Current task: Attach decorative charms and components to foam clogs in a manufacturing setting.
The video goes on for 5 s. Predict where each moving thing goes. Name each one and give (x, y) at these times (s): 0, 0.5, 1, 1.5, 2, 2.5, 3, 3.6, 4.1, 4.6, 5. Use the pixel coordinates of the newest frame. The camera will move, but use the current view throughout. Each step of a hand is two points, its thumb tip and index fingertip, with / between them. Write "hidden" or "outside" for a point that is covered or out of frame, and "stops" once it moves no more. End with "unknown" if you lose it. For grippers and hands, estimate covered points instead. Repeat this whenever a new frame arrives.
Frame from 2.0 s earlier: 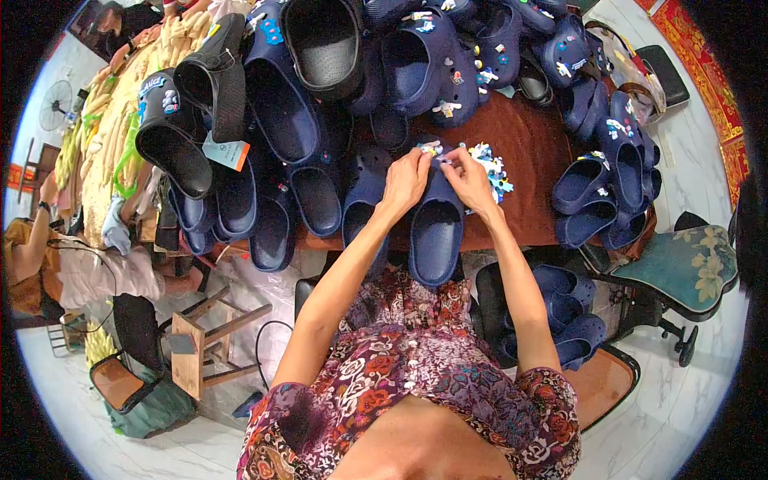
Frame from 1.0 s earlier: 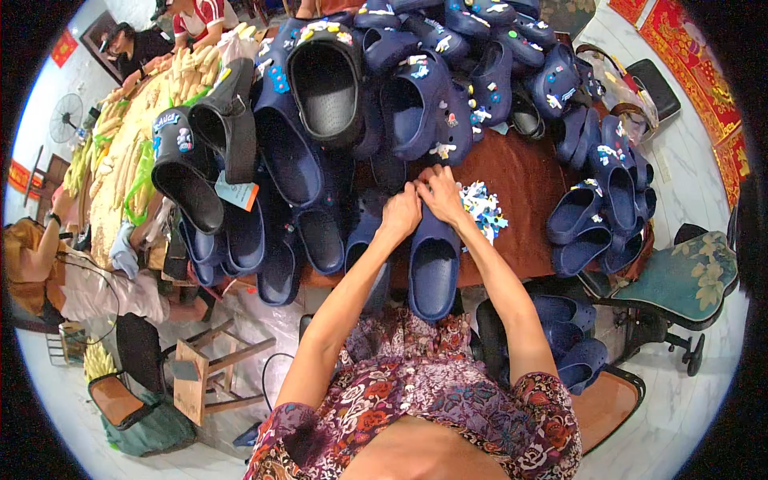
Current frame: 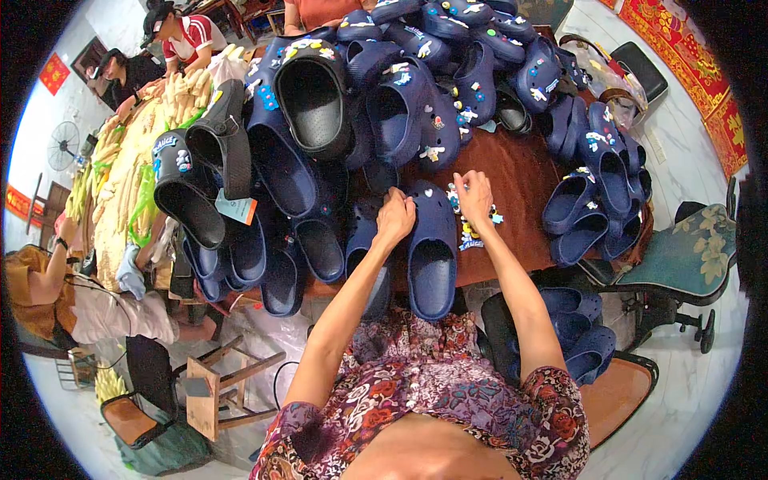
plain navy foam clog: (432, 252) (430, 264) (428, 253) (428, 251) (427, 251) (427, 251) (428, 250) (537, 290) (605, 373) (588, 373) (601, 372)
plain navy foam clog: (589, 354) (589, 354) (589, 354) (589, 354) (589, 354) (589, 354) (589, 354) (589, 354) (589, 354) (589, 354) (581, 334)
left hand: (408, 197)/(399, 195) (459, 206)/(452, 188) (442, 229)/(440, 225) (442, 229)/(439, 225) (441, 228)/(439, 225) (418, 250)/(419, 243) (387, 273)/(383, 252) (388, 267)/(389, 247) (396, 272)/(396, 252) (388, 272)/(383, 253) (397, 273)/(395, 254)
right hand: (456, 176)/(465, 182) (466, 178)/(469, 182) (419, 191)/(435, 189) (453, 187)/(460, 190) (479, 191)/(483, 180) (482, 219)/(487, 205) (429, 245)/(426, 225) (557, 279)/(553, 263) (625, 375)/(635, 367) (605, 384)/(618, 376) (598, 320)/(599, 307)

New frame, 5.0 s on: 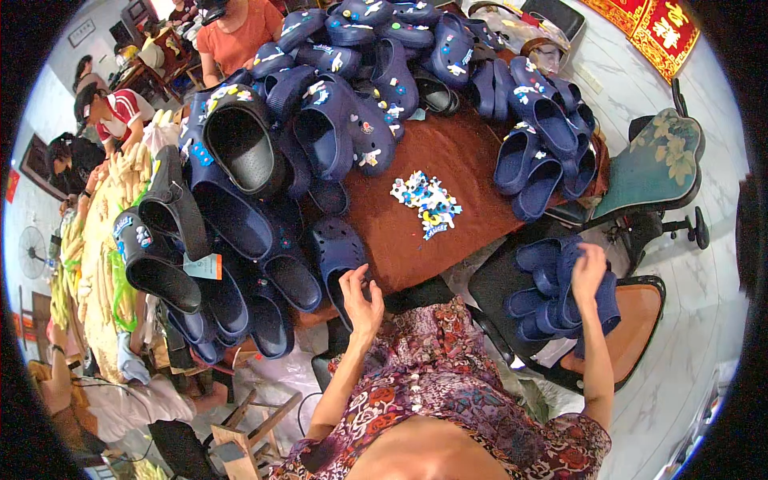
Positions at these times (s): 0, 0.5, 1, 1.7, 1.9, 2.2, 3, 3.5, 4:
plain navy foam clog: (572, 278) (574, 268) (572, 265) (580, 272) (580, 272) (573, 268) (576, 297) (584, 287) (584, 287)
left hand: (372, 283)/(364, 266) (375, 280)/(370, 263) (372, 281)/(366, 263) (366, 282)/(359, 263) (372, 283)/(363, 262) (371, 284)/(363, 264) (381, 283)/(372, 263) (359, 287)/(348, 268) (342, 293)/(327, 268)
right hand: (586, 259)/(583, 247) (555, 271)/(573, 247) (555, 264)/(576, 249) (541, 257)/(541, 253) (533, 265)/(547, 245) (554, 264)/(575, 246) (583, 283)/(600, 269) (507, 242)/(508, 227) (400, 201)/(405, 179)

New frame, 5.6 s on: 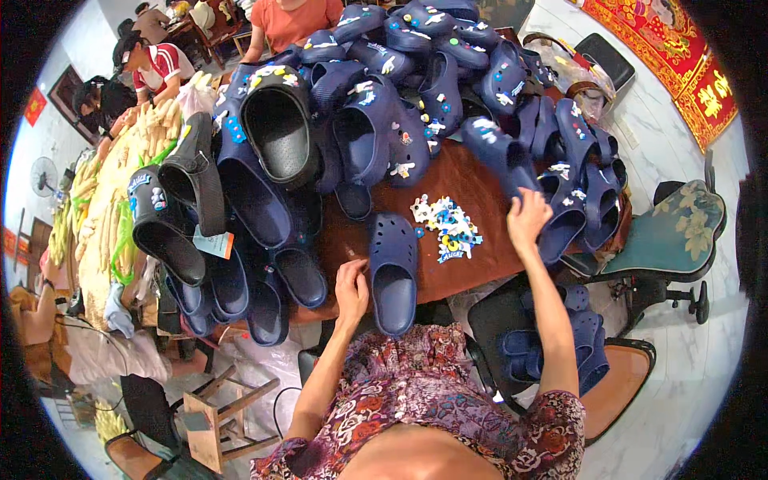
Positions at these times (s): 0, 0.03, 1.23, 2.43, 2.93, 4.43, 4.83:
navy clog with charms: (500, 156) (493, 160) (490, 179) stops
navy clog with charms: (552, 192) (552, 192) (543, 188) (463, 147) stops
navy clog with charms: (562, 230) (562, 230) (562, 230) (562, 222) (552, 201) (534, 175) (534, 175)
navy clog with charms: (600, 206) (600, 206) (600, 206) (600, 206) (600, 206) (596, 201) (557, 128)
right hand: (521, 199)/(525, 190) (511, 201)/(515, 192) (554, 190)/(566, 190) (555, 210)/(574, 215) (545, 202)/(552, 203) (579, 194)/(586, 198) (548, 156)/(553, 156)

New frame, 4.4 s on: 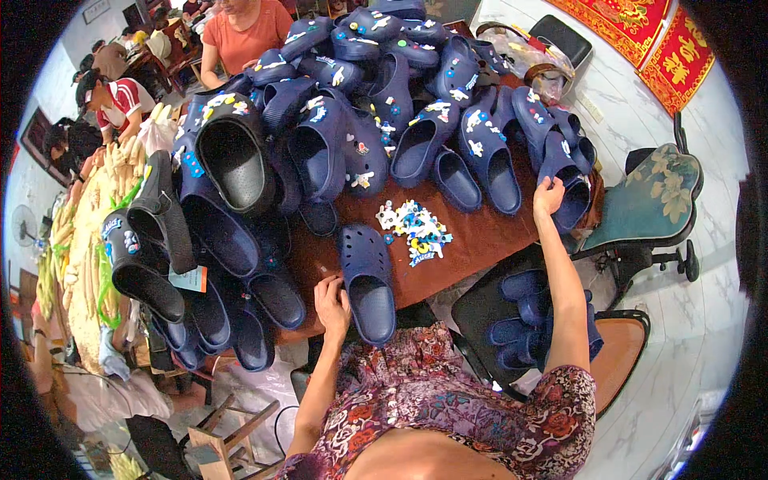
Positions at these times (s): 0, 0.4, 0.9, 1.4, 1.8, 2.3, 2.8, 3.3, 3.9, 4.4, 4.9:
navy foam clog: (367, 282) (367, 282) (367, 282) (367, 282) (367, 282) (367, 282) (367, 282) (367, 282) (358, 287) (341, 289) (343, 295)
navy clog with charms: (564, 180) (513, 115) (412, 114) stops
navy clog with charms: hidden (570, 202) (570, 202) (570, 202) (571, 201) (564, 195) (473, 128) (467, 148) stops
left hand: (340, 291)/(340, 279) (342, 291)/(341, 279) (341, 291)/(341, 279) (341, 288)/(340, 278) (338, 290)/(338, 281) (340, 291)/(339, 279) (340, 291)/(340, 281) (342, 288)/(341, 277) (337, 303)/(334, 289) (347, 320)/(334, 303) (345, 298)/(345, 289)
right hand: (546, 176)/(553, 178) (507, 144)/(513, 143) (388, 140)/(385, 128) (525, 170)/(537, 164) (551, 225)/(559, 220) (539, 209)/(548, 208) (457, 184)/(458, 174) (455, 206)/(452, 196) (373, 284)/(360, 260) (385, 273)/(382, 257) (424, 265)/(425, 256)

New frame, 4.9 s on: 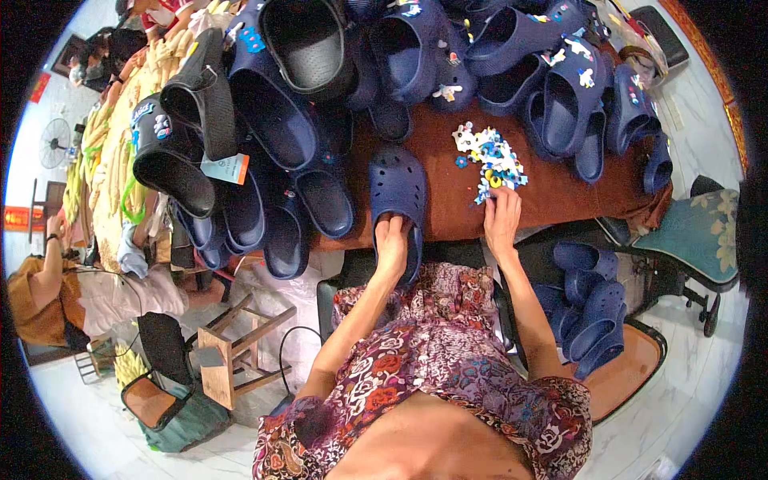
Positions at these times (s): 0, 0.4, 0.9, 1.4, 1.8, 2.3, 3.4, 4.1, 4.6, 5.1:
blue Alice lettering charm: (487, 194) (479, 187) (419, 172) (413, 163) (415, 161) (417, 168) stops
left hand: (398, 214)/(399, 204) (385, 173)/(387, 162) (424, 179)/(423, 174) (414, 174)/(426, 169) (404, 173)/(415, 164) (404, 177)/(417, 171) (391, 181)/(406, 172) stops
right hand: (489, 200)/(492, 191) (487, 195)/(491, 190) (428, 176)/(428, 170) (423, 165)/(423, 160) (422, 162)/(423, 143) (416, 170)/(412, 148) (420, 175)/(423, 162) (436, 190)/(439, 175) (472, 198)/(478, 179) (460, 152)/(466, 132)

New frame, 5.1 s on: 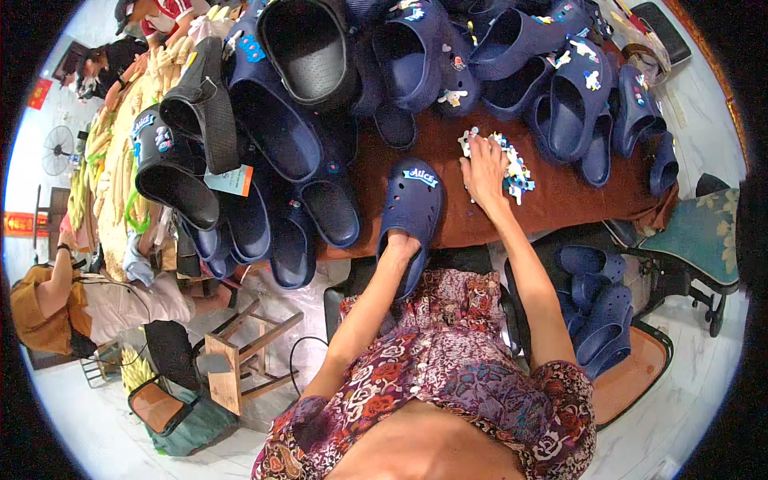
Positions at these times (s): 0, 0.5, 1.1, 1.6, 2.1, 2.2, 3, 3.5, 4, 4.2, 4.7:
small white and blue charm: hidden hidden (468, 188) (468, 188) (468, 188) (468, 188) (468, 189) (431, 195) (429, 189) (416, 188) (400, 185)
left hand: (395, 194)/(412, 180) (394, 192)/(413, 180) (392, 190)/(408, 175) (390, 213)/(401, 201) (395, 228)/(399, 226) (391, 229)/(394, 232) (409, 209)/(414, 198) unknown
right hand: (465, 159)/(470, 138) (453, 186)/(452, 167) (512, 197)/(527, 179) (522, 196)/(520, 182) (511, 193)/(512, 184) (514, 194)/(514, 186) (469, 201)/(474, 192) (434, 201)/(436, 189) (431, 195)/(434, 185) (421, 193)/(422, 183) (406, 187)/(405, 179)

